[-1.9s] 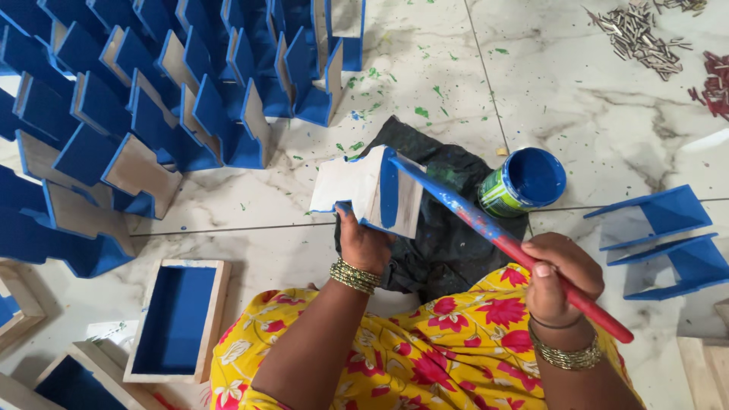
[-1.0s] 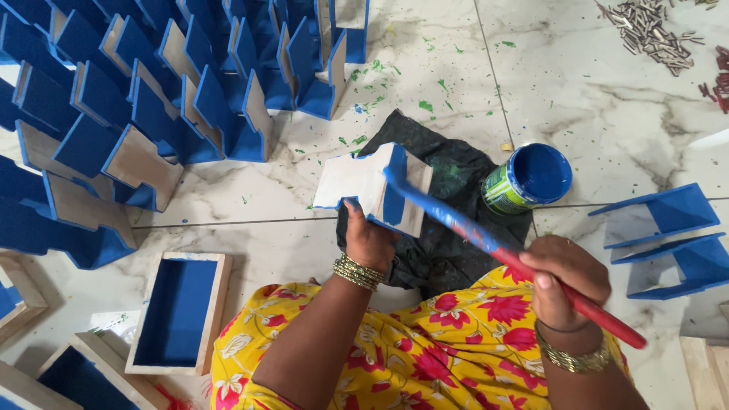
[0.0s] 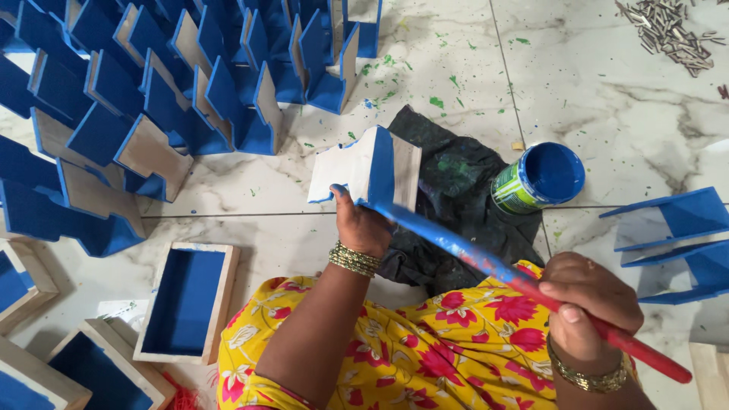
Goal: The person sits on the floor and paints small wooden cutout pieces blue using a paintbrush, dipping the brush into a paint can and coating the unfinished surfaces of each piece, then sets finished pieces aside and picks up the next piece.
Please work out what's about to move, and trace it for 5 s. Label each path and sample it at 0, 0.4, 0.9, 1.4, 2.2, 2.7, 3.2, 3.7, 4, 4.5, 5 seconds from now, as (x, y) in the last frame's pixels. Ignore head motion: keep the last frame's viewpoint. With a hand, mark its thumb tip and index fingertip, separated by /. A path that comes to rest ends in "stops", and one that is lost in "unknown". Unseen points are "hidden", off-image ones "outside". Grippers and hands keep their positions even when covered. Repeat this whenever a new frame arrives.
wooden cutout holder, partly painted blue: (367, 173) (379, 175) (395, 186) (387, 176) (401, 183) (397, 180) (389, 171) (392, 169) (394, 170) (402, 174) (404, 173)
long red and blue paintbrush: (524, 285) (532, 275) (549, 246) (553, 255) (593, 219) (608, 243) (600, 257) (583, 240) (607, 231) (601, 223) (607, 222)
left hand: (331, 188)/(367, 169) (344, 190)/(378, 175) (364, 193)/(403, 185) (350, 184)/(390, 174) (420, 233)/(428, 219) (425, 230)/(431, 217) (419, 222)/(424, 203) (422, 220)/(425, 204) (422, 219)/(427, 206) (427, 224)/(433, 209) (430, 226)/(435, 209)
right hand: (565, 305)/(551, 284) (575, 294)/(562, 274) (587, 262)/(577, 248) (588, 266)/(573, 253) (649, 237)/(634, 232) (669, 251)/(645, 243) (647, 266)/(627, 251) (619, 245)/(601, 239) (658, 241)/(645, 237) (652, 239)/(635, 231) (640, 231)/(631, 224)

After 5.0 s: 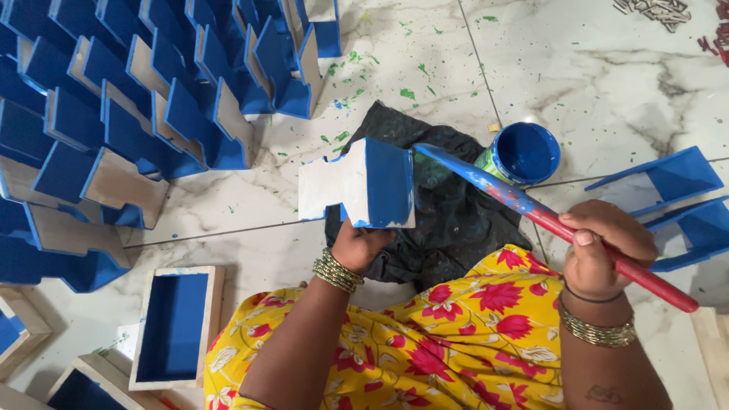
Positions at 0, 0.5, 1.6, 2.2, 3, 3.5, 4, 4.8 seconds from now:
wooden cutout holder, partly painted blue: (359, 186) (360, 185) (347, 181) (341, 181) (343, 182) (344, 182) (351, 185) (360, 188)
long red and blue paintbrush: (547, 221) (540, 213) (545, 242) (561, 251) (558, 252) (562, 253) (547, 266) (556, 228)
left hand: (391, 235)/(393, 219) (392, 235)/(395, 218) (383, 227)/(383, 209) (378, 223)/(378, 205) (381, 224)/(382, 208) (384, 224)/(385, 206) (393, 225)/(394, 209) (389, 233)/(392, 219)
right hand: (577, 229)/(570, 221) (572, 220)/(564, 218) (576, 247)/(563, 237) (607, 256)/(591, 243) (600, 261)/(584, 245) (600, 266)/(587, 246) (583, 282)/(566, 260) (613, 243)/(593, 232)

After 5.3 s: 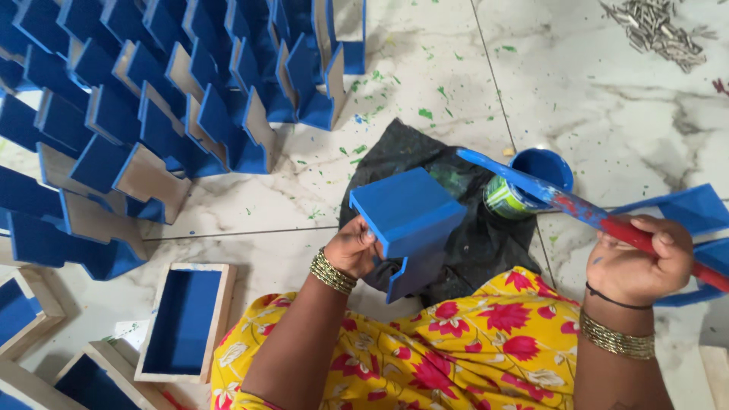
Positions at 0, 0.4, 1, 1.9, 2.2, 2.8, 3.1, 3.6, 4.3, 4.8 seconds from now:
wooden cutout holder, partly painted blue: (407, 225) (394, 218) (388, 203) (425, 220) (420, 214) (404, 199) (405, 194) (402, 190) (382, 183) (386, 183)
long red and blue paintbrush: (592, 215) (600, 218) (650, 222) (635, 211) (631, 209) (625, 208) (627, 205) (627, 202) (622, 203) (643, 201)
left hand: (375, 233)/(395, 217) (359, 214)/(379, 205) (380, 227)/(390, 212) (413, 260)/(428, 239) (398, 238)/(417, 217) (366, 210)/(380, 190) (373, 206)/(383, 180) (365, 188)/(369, 155) (357, 160)/(358, 131) (426, 238)/(432, 228)
right hand: (668, 242)/(646, 244) (670, 246)/(647, 245) (687, 226)/(680, 236) (673, 206)/(658, 205) (676, 205)/(656, 204) (676, 205)/(652, 205) (679, 208)/(655, 207) (676, 208)/(654, 206) (669, 205)/(647, 206) (690, 209)/(667, 209)

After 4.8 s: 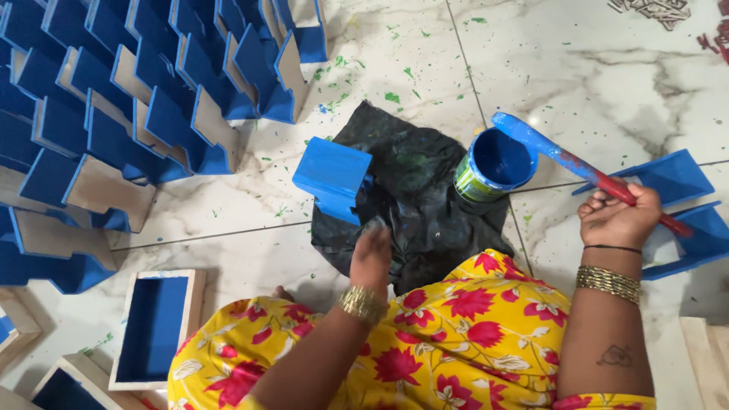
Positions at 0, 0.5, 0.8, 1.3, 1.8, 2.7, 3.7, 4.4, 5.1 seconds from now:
wooden cutout holder, partly painted blue: (335, 179) (335, 179) (334, 171) (331, 174) (400, 165) (346, 213) (317, 215) (285, 214) (286, 222)
long red and blue paintbrush: (592, 174) (584, 170) (577, 168) (579, 173) (549, 173) (576, 239) (581, 249) (418, 312) (406, 329)
left hand: (374, 230)/(380, 219) (388, 191)/(377, 179) (383, 174)/(358, 158) (376, 181)/(365, 161) (392, 207)/(399, 185) (273, 220)/(323, 222) (241, 225)/(294, 222) (194, 232)/(245, 240) (192, 240)/(246, 230)
right hand: (638, 179)/(616, 181) (628, 168)/(605, 170) (619, 167)/(601, 169) (619, 170)/(600, 171) (553, 167)/(553, 170) (591, 243)/(586, 238) (632, 258)/(604, 244) (479, 351)/(447, 320) (420, 355)/(423, 327)

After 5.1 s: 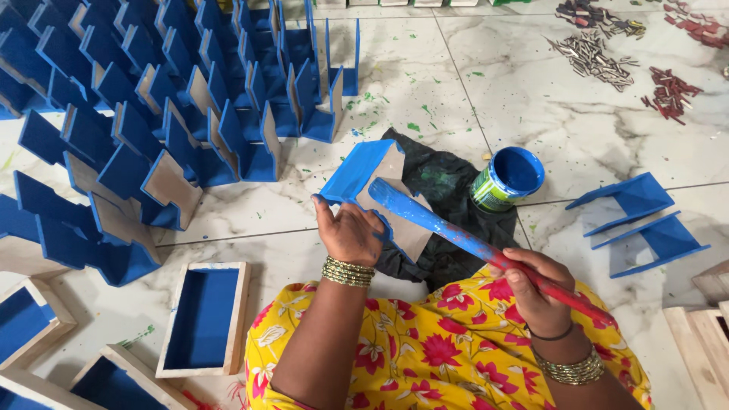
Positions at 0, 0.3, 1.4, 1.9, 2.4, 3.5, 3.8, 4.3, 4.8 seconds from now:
wooden cutout holder, partly painted blue: (377, 191) (374, 189) (391, 193) (396, 195) (394, 195) (392, 196) (400, 194) stops
long red and blue paintbrush: (494, 256) (539, 276) (503, 237) (512, 238) (526, 257) (523, 279) (556, 261) (561, 256) (549, 251)
left hand: (310, 198)/(352, 193) (305, 200)/(352, 207) (321, 206)/(368, 185) (327, 206)/(374, 182) (330, 208)/(375, 185) (330, 210)/(383, 190) (330, 203)/(390, 189) (332, 209)/(388, 204) (328, 207)/(385, 223)
right hand: (508, 273)/(507, 253) (553, 275)/(550, 267) (527, 245)/(516, 236) (539, 248)/(528, 239) (557, 273)/(556, 266) (546, 287)/(539, 278) (593, 275)/(588, 267) (595, 266)/(587, 260) (583, 263)/(571, 256)

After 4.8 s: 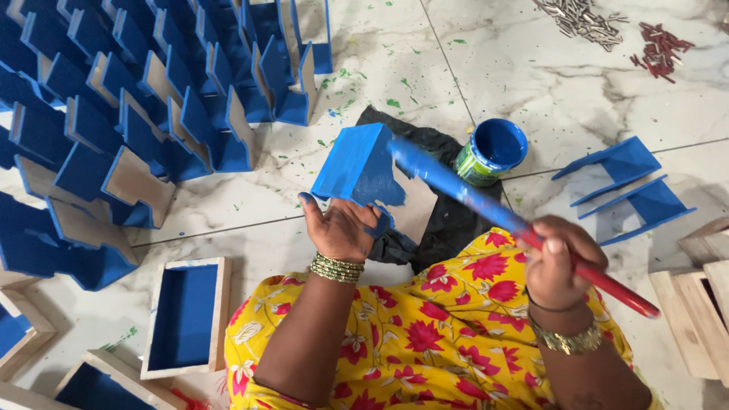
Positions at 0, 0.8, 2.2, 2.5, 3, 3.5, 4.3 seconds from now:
long red and blue paintbrush: (522, 230) (509, 247) (525, 269) (531, 277) (536, 284) (537, 275) (534, 145)
left hand: (293, 197)/(354, 211) (288, 202)/(351, 204) (312, 199)/(369, 189) (310, 198)/(367, 186) (314, 199)/(363, 183) (289, 204)/(343, 217) (307, 181)/(357, 172)
right hand: (556, 241)/(544, 234) (534, 248)/(523, 244) (556, 286)/(546, 271) (550, 282)/(543, 269) (553, 289)/(543, 275) (542, 269)/(541, 265) (528, 133)/(527, 139)

